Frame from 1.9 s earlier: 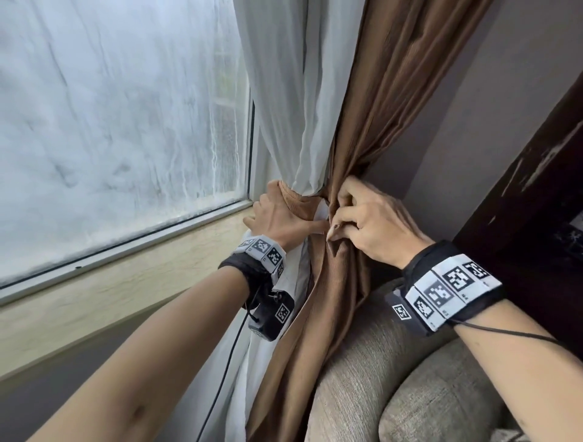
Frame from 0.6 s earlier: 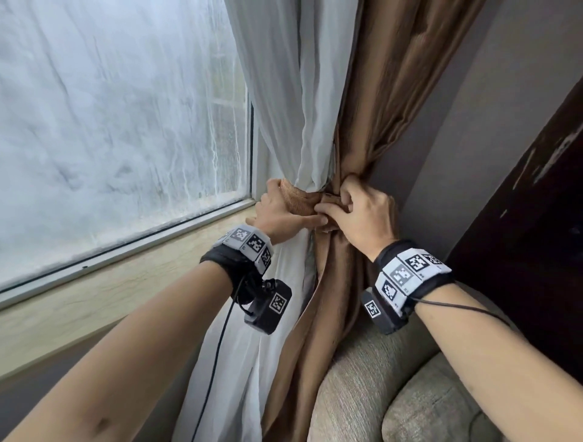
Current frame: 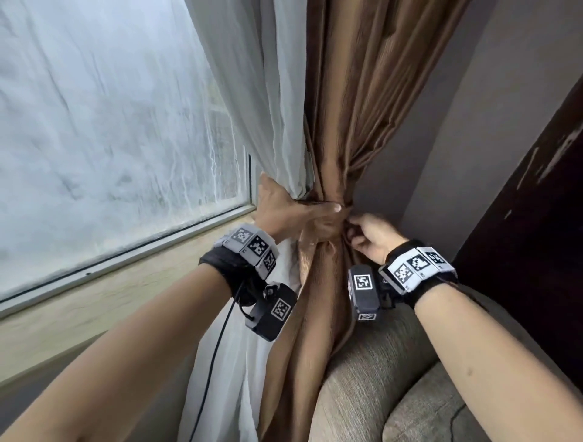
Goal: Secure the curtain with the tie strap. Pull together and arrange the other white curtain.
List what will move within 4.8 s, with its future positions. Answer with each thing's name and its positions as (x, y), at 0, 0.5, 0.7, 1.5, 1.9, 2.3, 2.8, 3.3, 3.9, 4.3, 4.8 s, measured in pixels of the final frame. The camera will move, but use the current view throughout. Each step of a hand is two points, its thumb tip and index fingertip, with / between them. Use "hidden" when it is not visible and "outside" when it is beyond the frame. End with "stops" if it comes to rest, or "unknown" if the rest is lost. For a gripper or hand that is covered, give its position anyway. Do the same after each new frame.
brown tie strap: (326, 224) (320, 222) (312, 223) hidden hidden hidden hidden hidden hidden hidden hidden
white sheer curtain: (285, 169) (285, 164) (273, 165) hidden hidden hidden hidden hidden hidden hidden hidden
left hand: (340, 204)/(285, 176) (336, 194)/(294, 183) (303, 206)/(285, 214) unknown
right hand: (348, 220)/(349, 217) (340, 218)/(334, 224) (338, 213)/(333, 213) unknown

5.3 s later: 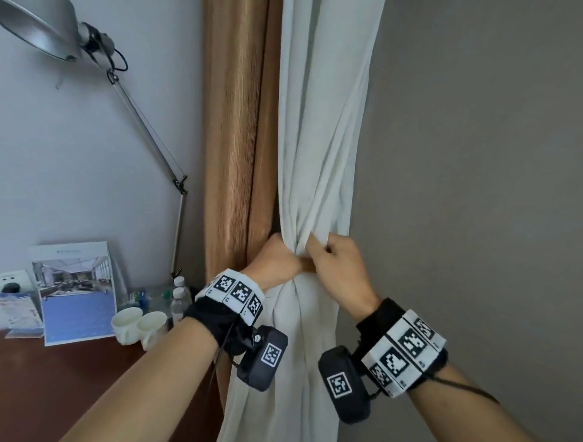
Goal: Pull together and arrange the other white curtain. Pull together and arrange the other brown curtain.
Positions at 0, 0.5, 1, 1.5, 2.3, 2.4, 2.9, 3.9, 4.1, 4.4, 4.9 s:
white sheer curtain: (308, 223) (308, 227) (300, 227) (295, 232) (288, 253) (285, 254) (284, 258) (337, 253) (332, 257) (331, 263) (325, 264)
brown curtain: (240, 196) (240, 196) (240, 196) (240, 196) (240, 196) (240, 196) (240, 196) (240, 196) (235, 271) (224, 260) (229, 268)
left hand: (320, 257)/(325, 235) (306, 242)/(309, 227) (321, 255)/(321, 226) (298, 240)/(297, 230) (283, 263)/(289, 246) (294, 263)/(294, 244) (279, 265)/(278, 253) (295, 299)/(286, 297) (273, 262)/(238, 284) (235, 268)/(231, 275) (238, 280)/(245, 280)
right hand: (307, 233)/(306, 256) (319, 234)/(350, 217) (301, 230)/(293, 230) (311, 239)/(336, 224) (292, 261)/(307, 242) (293, 257)/(300, 269) (303, 266)/(309, 238) (313, 253)/(317, 253) (307, 253)/(316, 252) (308, 270)/(314, 266) (297, 267)/(303, 267)

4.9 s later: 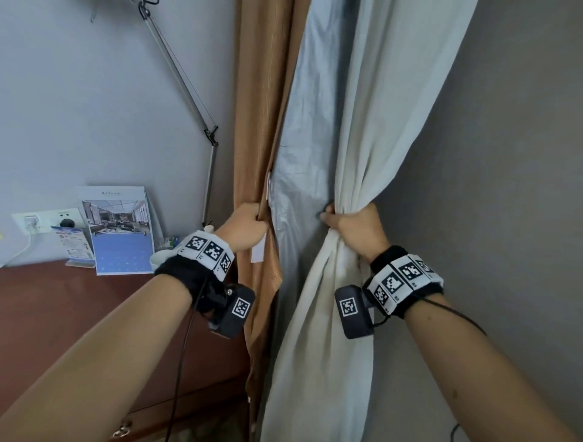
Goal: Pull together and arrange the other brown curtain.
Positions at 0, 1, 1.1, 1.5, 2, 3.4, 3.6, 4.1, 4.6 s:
white sheer curtain: (353, 205) (363, 212) (369, 212) (351, 219) (355, 212) (374, 217) (378, 216) stops
brown curtain: (253, 196) (284, 193) (290, 194) (284, 199) (279, 202) (305, 206) (312, 204) (313, 202) (307, 215)
left hand: (263, 225)/(270, 226) (315, 217)/(313, 217) (312, 211)/(300, 197) (309, 207)/(322, 210) (311, 214)/(309, 230) (319, 269)/(317, 262) (294, 308)/(290, 296) (340, 200)/(345, 196) (312, 281)/(323, 277)
right hand: (322, 216)/(329, 215) (331, 228)/(331, 216) (340, 233)/(340, 218) (316, 234)/(318, 210) (319, 226)/(328, 208) (336, 231)/(346, 213) (343, 231)/(351, 215) (347, 225)/(354, 206) (341, 231)/(348, 213)

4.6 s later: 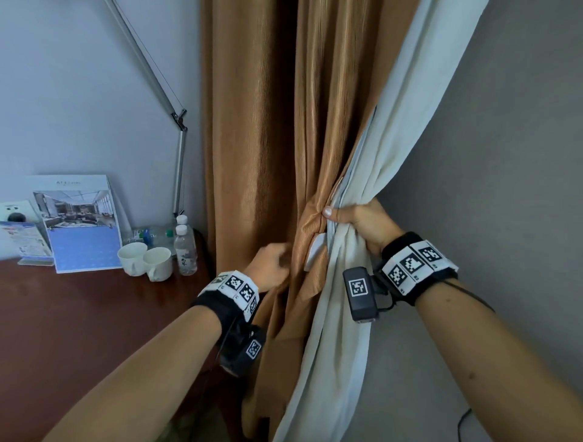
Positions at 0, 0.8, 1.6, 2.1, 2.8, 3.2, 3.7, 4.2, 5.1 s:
white sheer curtain: (355, 200) (364, 203) (353, 196) (358, 198) (342, 190) (332, 187) (327, 186) (311, 188) (320, 184)
brown curtain: (287, 196) (298, 193) (289, 188) (291, 198) (286, 184) (277, 181) (271, 174) (259, 174) (266, 169)
left hand: (291, 265)/(302, 261) (273, 196)/(278, 173) (295, 192)/(309, 199) (313, 218)/(307, 219) (278, 154)/(305, 175) (299, 183)/(306, 195) (276, 189)/(268, 188) (290, 186)/(295, 203) (268, 174)/(288, 161)
right hand: (319, 214)/(325, 197) (327, 218)/(329, 204) (322, 202)/(329, 194) (325, 211)/(331, 197) (312, 200)/(318, 188) (300, 198)/(304, 184) (297, 194)/(307, 179) (282, 194)/(292, 180) (290, 193)/(299, 183)

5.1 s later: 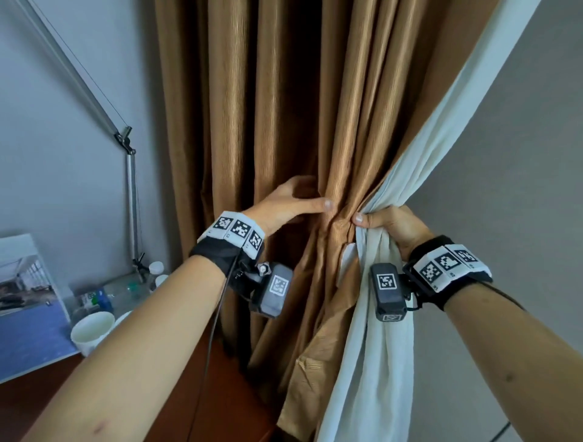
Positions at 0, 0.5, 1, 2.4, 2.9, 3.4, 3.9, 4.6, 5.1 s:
white sheer curtain: (381, 205) (374, 199) (372, 199) (353, 197) (364, 195) (367, 194) (361, 195) (369, 192) (365, 191)
brown curtain: (310, 196) (306, 184) (306, 185) (286, 190) (292, 192) (294, 190) (296, 188) (299, 190) (296, 187)
left hand: (344, 206)/(325, 182) (351, 185)/(339, 184) (346, 180)/(330, 213) (324, 191)/(328, 197) (287, 173)/(252, 168) (297, 204)/(298, 192) (324, 209)/(328, 199) (292, 211)/(284, 191) (306, 177)/(315, 180)
right hand: (351, 221)/(343, 205) (344, 214)/(337, 192) (341, 211)/(339, 195) (317, 213)/(319, 198) (329, 211)/(333, 201) (335, 213)/(338, 203) (331, 211)/(336, 201) (342, 205)/(346, 193) (335, 201)/(340, 189)

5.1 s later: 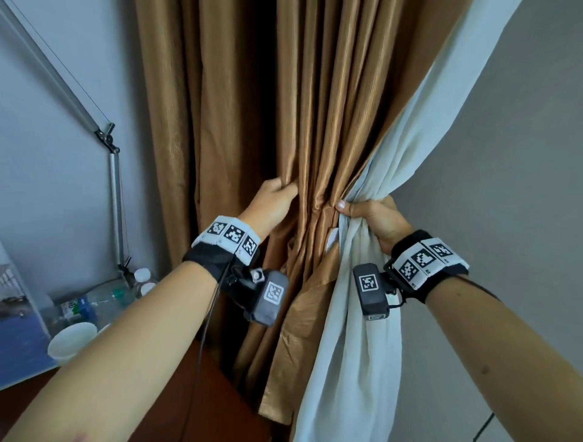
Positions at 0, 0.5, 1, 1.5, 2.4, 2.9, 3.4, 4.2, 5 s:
white sheer curtain: (366, 196) (361, 196) (370, 188) (352, 187) (350, 185) stops
brown curtain: (291, 191) (291, 191) (298, 177) (288, 180) (280, 180) (278, 177) (278, 177) (284, 176) (284, 176)
left hand: (303, 180)/(313, 184) (316, 178)/(331, 194) (290, 175)/(295, 175) (316, 158)/(302, 172) (304, 210)/(282, 200) (277, 137)/(253, 152) (281, 200)/(287, 183) (316, 202)/(313, 194) (275, 181)/(275, 182)
right hand: (334, 207)/(339, 193) (330, 218)/(330, 203) (341, 206)/(343, 199) (322, 202)/(324, 189) (321, 200)/(329, 192) (317, 201)/(325, 191) (314, 201)/(324, 191) (314, 206)/(312, 193) (320, 205)/(322, 194)

